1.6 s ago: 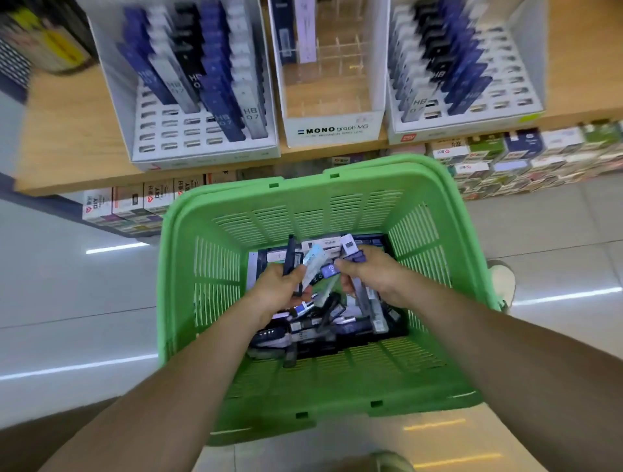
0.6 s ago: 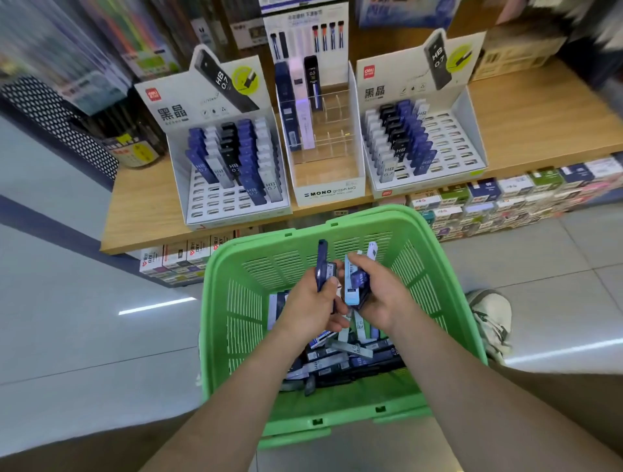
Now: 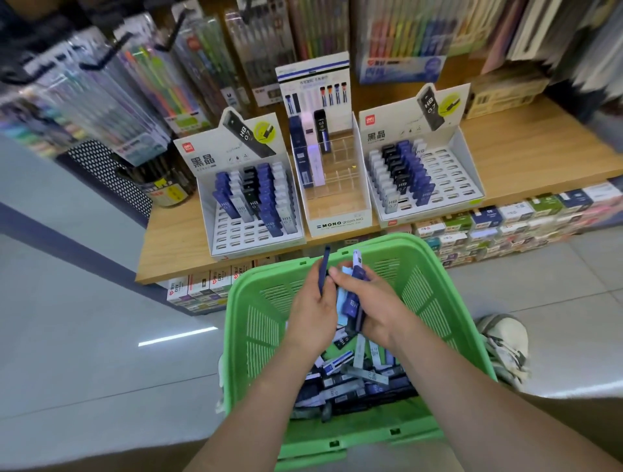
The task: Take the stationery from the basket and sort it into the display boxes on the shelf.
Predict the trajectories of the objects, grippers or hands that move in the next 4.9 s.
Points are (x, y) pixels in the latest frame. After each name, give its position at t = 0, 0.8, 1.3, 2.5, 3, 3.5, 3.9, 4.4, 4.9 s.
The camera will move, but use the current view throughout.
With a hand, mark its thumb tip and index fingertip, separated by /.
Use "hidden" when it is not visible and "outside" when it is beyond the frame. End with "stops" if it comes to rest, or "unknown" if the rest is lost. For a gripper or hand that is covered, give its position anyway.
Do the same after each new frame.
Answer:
navy lead refill case: hidden (350, 268) (322, 278) (220, 216) (251, 182) (302, 137) (304, 166) stops
black HB lead refill case: (323, 270) (320, 306) (284, 283) (291, 210) (318, 207) (364, 217) (359, 206) (338, 180) (326, 185)
dark blue HB lead refill case: (353, 297) (363, 295) (354, 292) (327, 201) (359, 196) (403, 215) (404, 207) (392, 188) (369, 174)
light blue lead refill case: (344, 295) (355, 299) (355, 312) (350, 224) (376, 218) (424, 239) (422, 236) (401, 218) (373, 206)
lilac lead refill case: (357, 260) (376, 259) (339, 255) (303, 172) (334, 167) (382, 182) (386, 171) (376, 146) (364, 130)
left hand: (332, 271)/(333, 257) (322, 306)/(323, 272) (319, 252)/(316, 250) (221, 192)/(197, 203) (231, 173)/(234, 171) (294, 121)/(293, 115) (302, 157)/(302, 150) (318, 195)/(335, 174) (335, 197)/(335, 173)
right hand: (326, 272)/(331, 271) (346, 267)/(346, 269) (318, 272)/(319, 273) (302, 210)/(301, 194) (331, 207)/(328, 189) (375, 217)/(375, 201) (370, 207)/(372, 191) (350, 185)/(354, 167) (330, 168)/(342, 152)

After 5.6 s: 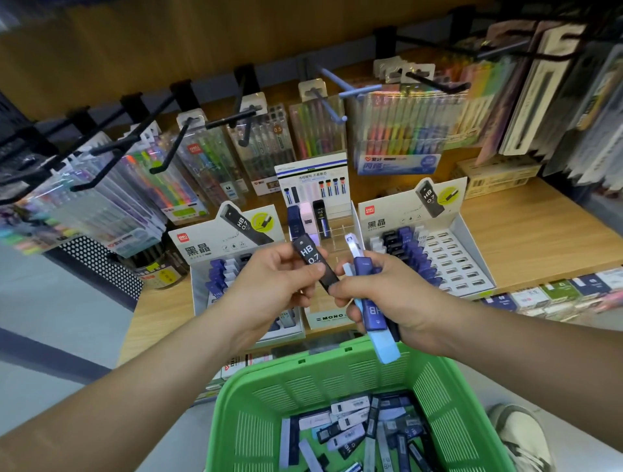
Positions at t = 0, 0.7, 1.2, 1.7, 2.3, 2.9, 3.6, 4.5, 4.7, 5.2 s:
black HB lead refill case: (315, 263) (388, 275) (409, 281) (409, 284) (415, 278) (422, 270) stops
dark blue HB lead refill case: (369, 295) (470, 316) (507, 297) (511, 290) (484, 300) (416, 269) (436, 223) (433, 228) stops
light blue lead refill case: (382, 340) (494, 354) (526, 339) (527, 334) (505, 344) (524, 327) (519, 301) (513, 291) (507, 283) (429, 277)
lilac lead refill case: (354, 247) (442, 278) (494, 259) (502, 250) (476, 259) (505, 263) (523, 248) (529, 243) (525, 242) (474, 237)
translucent grey HB lead refill case: hidden hidden hidden hidden hidden hidden (550, 333) (532, 327) (515, 327) (492, 310)
left hand: (322, 269)/(326, 255) (382, 267)/(390, 261) (413, 269)/(413, 258) (419, 269)/(420, 268) (503, 316)/(504, 271) (410, 273)/(412, 260) (437, 212)/(437, 208) (471, 222)/(473, 224) (556, 288)/(520, 263) (414, 285)/(449, 273)
right hand: (325, 292)/(332, 276) (419, 302)/(428, 308) (462, 270)/(464, 281) (478, 245)/(472, 275) (459, 251)/(446, 285) (472, 265)/(476, 280) (488, 264)/(490, 266) (497, 253)/(495, 259) (491, 248)/(488, 254) (442, 250)/(446, 255)

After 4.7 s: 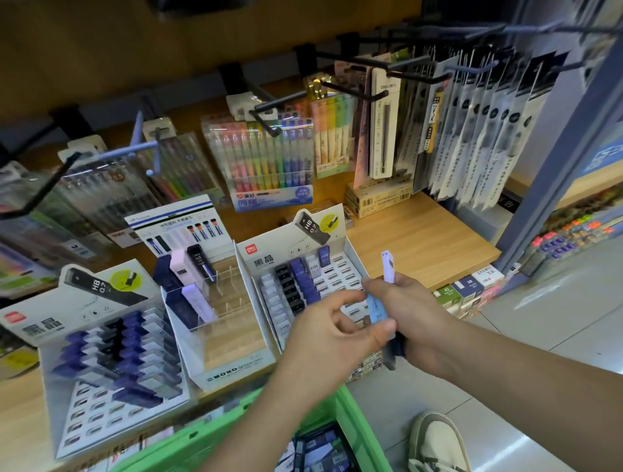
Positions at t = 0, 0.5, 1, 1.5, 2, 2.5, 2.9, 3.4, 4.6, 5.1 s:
light blue lead refill case: (378, 311) (300, 321) (212, 287) (211, 260) (219, 266) (201, 262) stops
lilac lead refill case: (388, 268) (333, 274) (272, 280) (274, 275) (267, 284) (202, 303) (166, 342) (151, 312) hidden (139, 316)
white lead refill case: hidden (340, 329) (289, 336) (291, 334) (288, 341) (251, 335) (238, 357) (249, 367) (202, 321) (189, 323)
translucent grey HB lead refill case: (388, 356) (359, 347) (308, 353) (308, 347) (305, 350) (293, 371) (275, 378) (270, 374) (271, 381) (251, 339)
dark blue HB lead refill case: hidden (368, 342) (318, 351) (318, 345) (317, 350) (300, 363) (284, 374) (277, 364) (279, 375) (268, 359)
left hand: (399, 322)/(378, 295) (279, 336)/(305, 322) (190, 296)/(183, 281) (200, 242)/(207, 232) (209, 247)/(213, 233) (191, 292)/(194, 283) (165, 324)/(167, 325) (157, 296)/(153, 299) (189, 303)/(198, 300) (171, 320)/(173, 338)
right hand: (360, 277)/(360, 283) (309, 290)/(314, 294) (263, 298)/(261, 300) (267, 294)/(261, 296) (265, 312)/(258, 295) (243, 355)/(230, 318) (199, 351)/(203, 342) (237, 351)/(223, 328) (196, 333)/(193, 316) (201, 322)/(203, 319)

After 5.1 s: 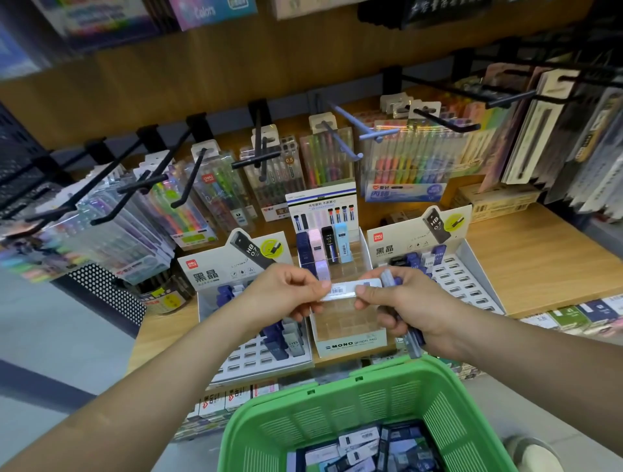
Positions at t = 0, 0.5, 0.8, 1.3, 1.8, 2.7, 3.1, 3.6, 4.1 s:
white lead refill case: (349, 289) (344, 312) (332, 248) (351, 242) (353, 241) stops
translucent grey HB lead refill case: (400, 313) (397, 330) (406, 332) (399, 299) (399, 285) (371, 294) (352, 292) (326, 295) (235, 314)
dark blue HB lead refill case: (418, 334) (412, 340) (416, 331) (421, 328) (430, 322) (422, 322) (422, 335) (440, 347) (407, 334)
left hand: (332, 284)/(329, 300) (349, 303)/(356, 278) (322, 237)/(327, 232) (351, 230)/(350, 221) (366, 231)/(370, 230) (382, 332)/(362, 287) (343, 280)/(337, 277) (303, 283)/(308, 266) (225, 294)/(234, 283)
right hand: (354, 291)/(355, 289) (343, 293)/(348, 298) (388, 307)/(374, 287) (380, 286)/(378, 284) (382, 257)/(364, 286) (366, 278)/(367, 269) (361, 288)/(354, 301) (357, 293)/(365, 314) (394, 337)/(368, 304)

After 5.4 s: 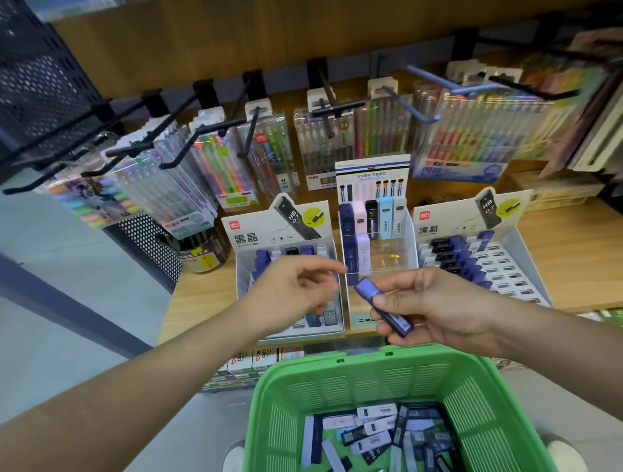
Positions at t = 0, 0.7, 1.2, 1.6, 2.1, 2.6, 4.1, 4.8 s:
dark blue HB lead refill case: (384, 307) (440, 280) (489, 232) (485, 246) stops
black HB lead refill case: hidden hidden hidden hidden hidden hidden (361, 421) (393, 412)
left hand: (337, 287)/(349, 273) (438, 265)/(431, 266) (494, 226)/(491, 222) (495, 233)/(492, 229) (503, 225)/(498, 232) (402, 343)/(412, 341) (386, 434)/(381, 443) (417, 431)/(409, 450)
right hand: (372, 304)/(361, 295) (476, 298)/(476, 310) (541, 302)/(519, 277) (507, 298)/(496, 278) (515, 302)/(499, 280) (499, 345)/(475, 337) (397, 417)/(402, 435) (396, 409)/(390, 419)

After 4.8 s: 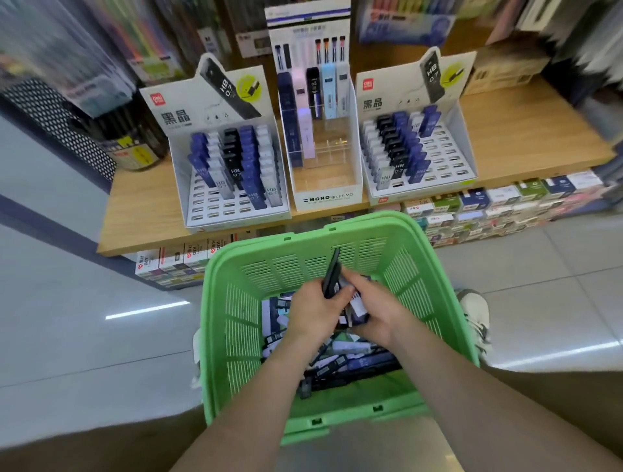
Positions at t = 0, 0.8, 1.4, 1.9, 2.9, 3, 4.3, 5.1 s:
black HB lead refill case: (332, 272) (338, 253) (259, 189) (220, 166) (234, 173) (232, 176) (232, 176) hidden
black HB lead refill case: hidden hidden (322, 236) (335, 161) (294, 157) (296, 156) (249, 118) (413, 108)
bunch of grey, blue and black lead refill cases: (355, 303) (355, 273) (337, 217) (341, 130) (311, 132) (314, 131) (363, 127) (520, 115)
left hand: (352, 284)/(344, 298) (350, 267)/(339, 279) (233, 194)/(245, 184) (207, 154)/(212, 151) (225, 152)/(232, 159) (240, 147)/(245, 152) (232, 107)/(239, 96) (408, 96)/(414, 87)
right hand: (336, 270)/(331, 281) (325, 252)/(320, 258) (297, 205)/(304, 196) (290, 127)/(302, 131) (261, 115)/(273, 121) (265, 113)/(274, 119) (328, 124)/(327, 116) (494, 89)/(493, 90)

